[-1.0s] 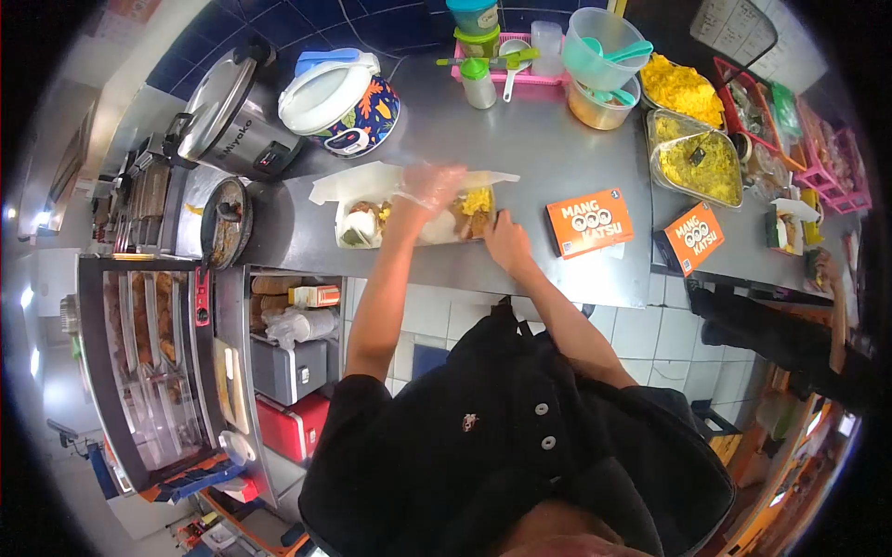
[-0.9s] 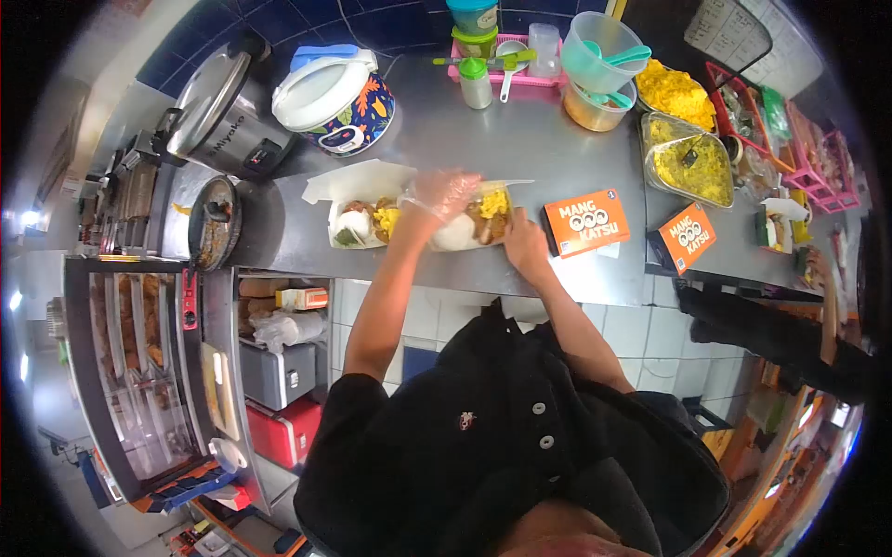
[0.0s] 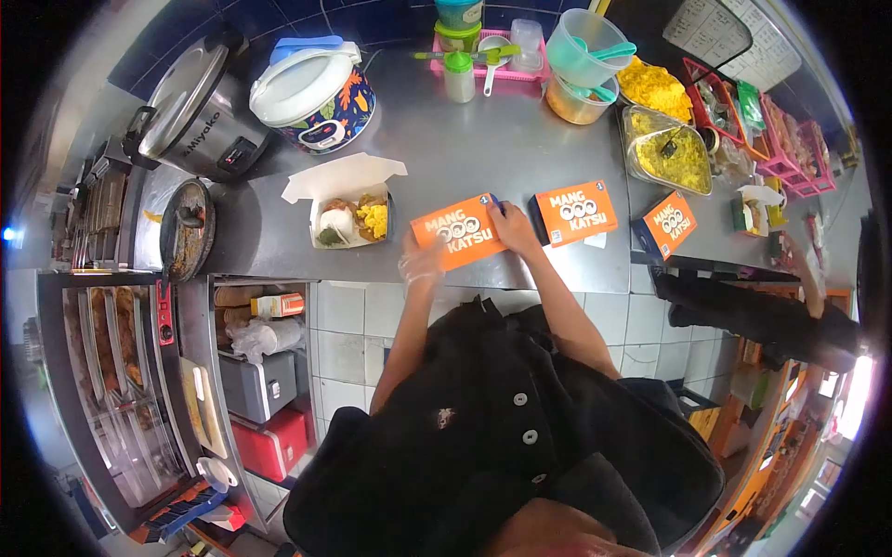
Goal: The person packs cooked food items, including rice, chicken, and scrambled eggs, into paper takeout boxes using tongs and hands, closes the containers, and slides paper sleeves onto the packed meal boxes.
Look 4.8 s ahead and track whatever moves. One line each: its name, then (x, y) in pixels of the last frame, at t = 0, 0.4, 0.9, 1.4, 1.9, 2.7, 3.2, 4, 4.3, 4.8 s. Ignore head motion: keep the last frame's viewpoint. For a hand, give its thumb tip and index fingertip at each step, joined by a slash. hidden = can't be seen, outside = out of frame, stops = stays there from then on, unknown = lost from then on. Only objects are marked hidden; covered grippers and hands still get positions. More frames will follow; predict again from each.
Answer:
orange Mang Katsu takeout box: (461, 233) (457, 240) (467, 247) (473, 227) (488, 234) (495, 235) (489, 231) (477, 234) stops
left hand: (443, 236)/(412, 233) (432, 232)/(416, 238) (470, 277)/(467, 222) (479, 262)/(478, 220) (495, 260)/(494, 226) (501, 261)/(489, 226) (495, 256)/(488, 222) (488, 252)/(479, 220) stops
right hand: (491, 204)/(498, 212) (485, 210)/(499, 222) (482, 261)/(479, 217) (498, 253)/(487, 232) (728, 179)/(722, 181) (719, 172)/(714, 173) (712, 188)/(711, 190) (498, 244)/(509, 252) (503, 246)/(507, 244) (533, 262)/(538, 259)

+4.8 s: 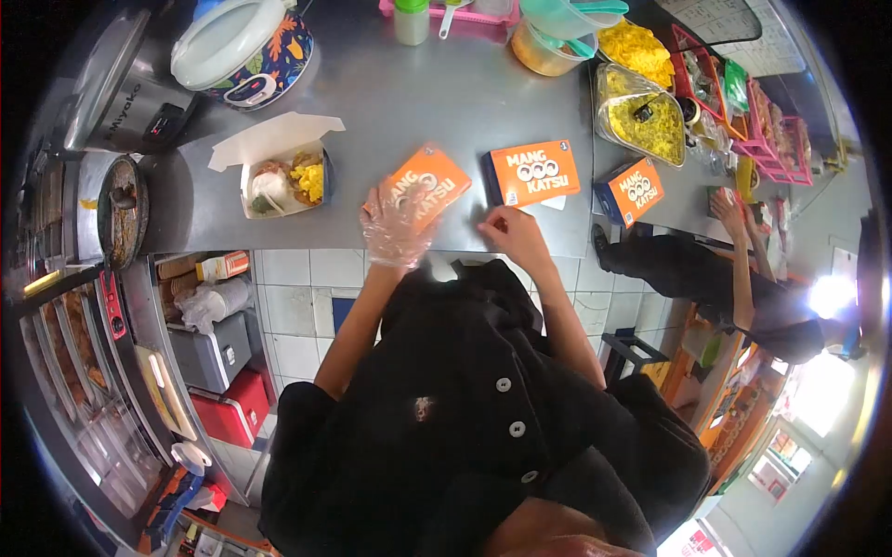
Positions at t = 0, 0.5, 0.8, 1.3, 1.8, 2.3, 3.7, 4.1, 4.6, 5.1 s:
orange Mang Katsu takeout box: (421, 188) (419, 186) (410, 195) (536, 168) (562, 171) stops
orange Mang Katsu takeout box: (283, 182) (283, 182) (290, 178) (286, 186) (307, 181) (354, 187) (349, 198) (342, 200) (337, 214) (366, 199)
left hand: (437, 216)/(422, 184) (320, 167)/(311, 121) (290, 150)/(292, 116) (283, 189)/(272, 164) (295, 185)/(255, 173) (324, 183)/(304, 187) (322, 180)/(316, 196) (318, 184)/(313, 198) (316, 196)/(311, 200) (335, 189)/(339, 196)
right hand: (485, 228)/(491, 223) (410, 246)/(386, 218) (427, 220)/(380, 192) (520, 202)/(508, 140) (325, 179)/(351, 143) (374, 159)/(394, 177) (385, 165)/(397, 189) (383, 181)/(386, 196) (374, 205)/(383, 214) (405, 182)/(408, 207)

